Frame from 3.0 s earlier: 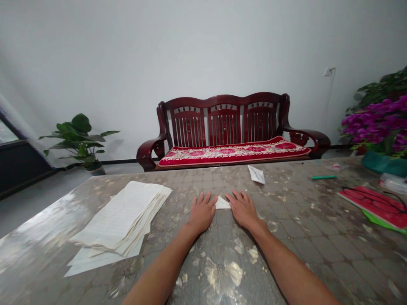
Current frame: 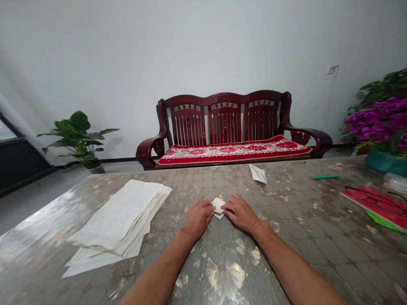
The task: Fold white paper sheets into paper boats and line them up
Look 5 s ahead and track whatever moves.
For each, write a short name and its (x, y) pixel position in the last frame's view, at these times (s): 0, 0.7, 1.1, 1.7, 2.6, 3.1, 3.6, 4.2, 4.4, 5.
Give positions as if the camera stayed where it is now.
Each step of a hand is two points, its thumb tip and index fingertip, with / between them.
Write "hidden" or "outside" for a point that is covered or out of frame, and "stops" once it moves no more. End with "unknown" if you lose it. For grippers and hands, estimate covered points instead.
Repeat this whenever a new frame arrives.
cream folded paper boat: (218, 207) (218, 208) (218, 208) (216, 208) (219, 208) (220, 207) (220, 207) (218, 212) (219, 215) (219, 197)
left hand: (214, 211)/(216, 211) (209, 204)/(206, 208) (208, 204)/(206, 207) (209, 204)/(207, 204) (220, 214)/(221, 200) (220, 215)/(219, 200) (220, 214)/(218, 199) (215, 209)/(218, 201) (216, 217)/(215, 207) (215, 203)/(211, 202)
right hand: (224, 211)/(221, 210) (224, 201)/(225, 204) (225, 201)/(226, 203) (223, 205)/(218, 204) (224, 209)/(223, 205) (228, 206)/(228, 208) (227, 206)/(228, 208) (225, 204)/(224, 208) (223, 205)/(221, 207) (223, 202)/(222, 198)

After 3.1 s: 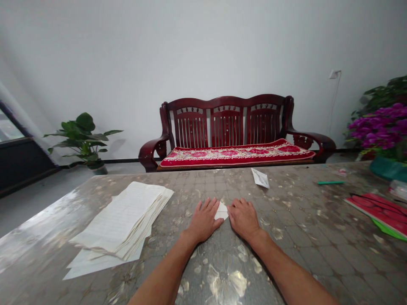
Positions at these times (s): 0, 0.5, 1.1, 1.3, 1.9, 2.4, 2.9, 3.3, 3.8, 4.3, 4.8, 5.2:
cream folded paper boat: (221, 211) (221, 211) (220, 217) (221, 220) (220, 201) (221, 207) stops
left hand: (221, 219)/(221, 204) (221, 219)/(220, 204) (216, 214)/(219, 205) (218, 222)/(216, 211) (216, 207)/(213, 206) (217, 211)/(219, 213) (215, 206)/(213, 211) (214, 205)/(212, 210) (212, 206)/(213, 207) (216, 209)/(221, 206) (218, 205)/(219, 205) (216, 204)/(219, 204)
right hand: (230, 211)/(229, 213) (229, 210)/(229, 213) (226, 209)/(225, 212) (224, 209)/(222, 212) (225, 206)/(224, 202) (226, 210)/(225, 211) (226, 207)/(227, 211) (227, 207)/(227, 206) stops

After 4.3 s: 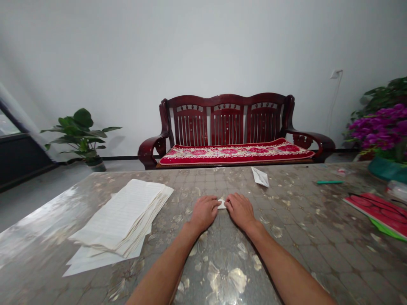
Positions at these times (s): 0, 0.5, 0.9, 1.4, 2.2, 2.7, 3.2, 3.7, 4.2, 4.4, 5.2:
left hand: (216, 207)/(221, 204) (218, 203)/(219, 203) (216, 202)/(219, 202) (217, 206)/(220, 203) (218, 206)/(220, 203) (218, 206)/(220, 203) (219, 204)/(220, 205) (218, 204)/(220, 204) (218, 203)/(218, 202) (218, 204)/(218, 202) (210, 197)/(211, 199)

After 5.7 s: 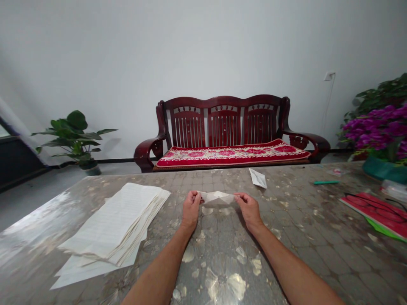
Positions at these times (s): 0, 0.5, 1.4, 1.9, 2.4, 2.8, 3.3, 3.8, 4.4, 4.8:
cream folded paper boat: (218, 198) (216, 201) (218, 206) (218, 210) (217, 209) (219, 207) (218, 208) (218, 208) (220, 206) (221, 212)
left hand: (201, 193)/(201, 195) (202, 193)/(201, 196) (209, 196)/(207, 197) (215, 209)/(214, 206) (211, 206)/(212, 202) (213, 211)/(214, 212) (216, 222)/(219, 209) (216, 222)/(216, 207) (211, 220)/(210, 198) (212, 217)/(213, 205)
right hand: (235, 196)/(233, 196) (234, 197)/(233, 198) (226, 204)/(225, 206) (223, 206)/(224, 209) (225, 203)/(222, 204) (220, 218)/(218, 207) (216, 221)/(221, 204) (217, 222)/(218, 205) (231, 208)/(229, 197) (232, 203)/(229, 207)

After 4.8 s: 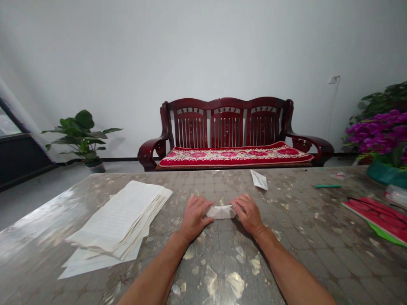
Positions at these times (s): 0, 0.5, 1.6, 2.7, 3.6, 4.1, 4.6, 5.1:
cream folded paper boat: (221, 212) (221, 210) (215, 209) (227, 209) (217, 197) (215, 197) (266, 168) (277, 174)
left hand: (213, 217)/(214, 204) (215, 219)/(217, 220) (201, 202)/(209, 202) (215, 215)/(223, 211) (214, 206)/(216, 208) (211, 205)/(214, 206) (218, 208)/(221, 204) (243, 200)/(247, 198)
right hand: (233, 203)/(229, 207) (234, 206)/(230, 212) (230, 208)/(225, 211) (235, 201)/(231, 210) (236, 203)/(230, 202) (228, 207)/(226, 209) (277, 183)/(274, 183) (285, 187)/(282, 187)

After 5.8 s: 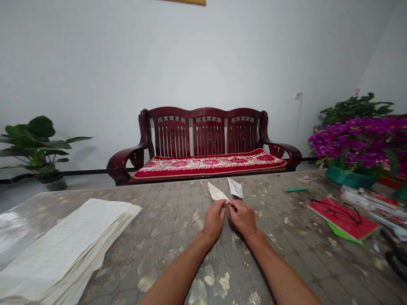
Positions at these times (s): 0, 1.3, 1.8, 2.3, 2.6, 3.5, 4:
cream folded paper boat: (218, 193) (218, 192) (225, 188) (227, 191) (220, 209) (222, 200) (222, 189)
white folded paper boat: (235, 188) (235, 187) (239, 185) (244, 184) (237, 186) stops
left hand: (223, 209)/(228, 202) (210, 202)/(211, 204) (223, 199)/(224, 198) (212, 200)/(216, 198) (208, 197)/(214, 195) (215, 211)/(216, 212) (221, 203)/(222, 200)
right hand: (231, 204)/(228, 205) (243, 198)/(238, 194) (246, 192)/(244, 193) (251, 192)/(249, 192) (245, 194)/(243, 194) stops

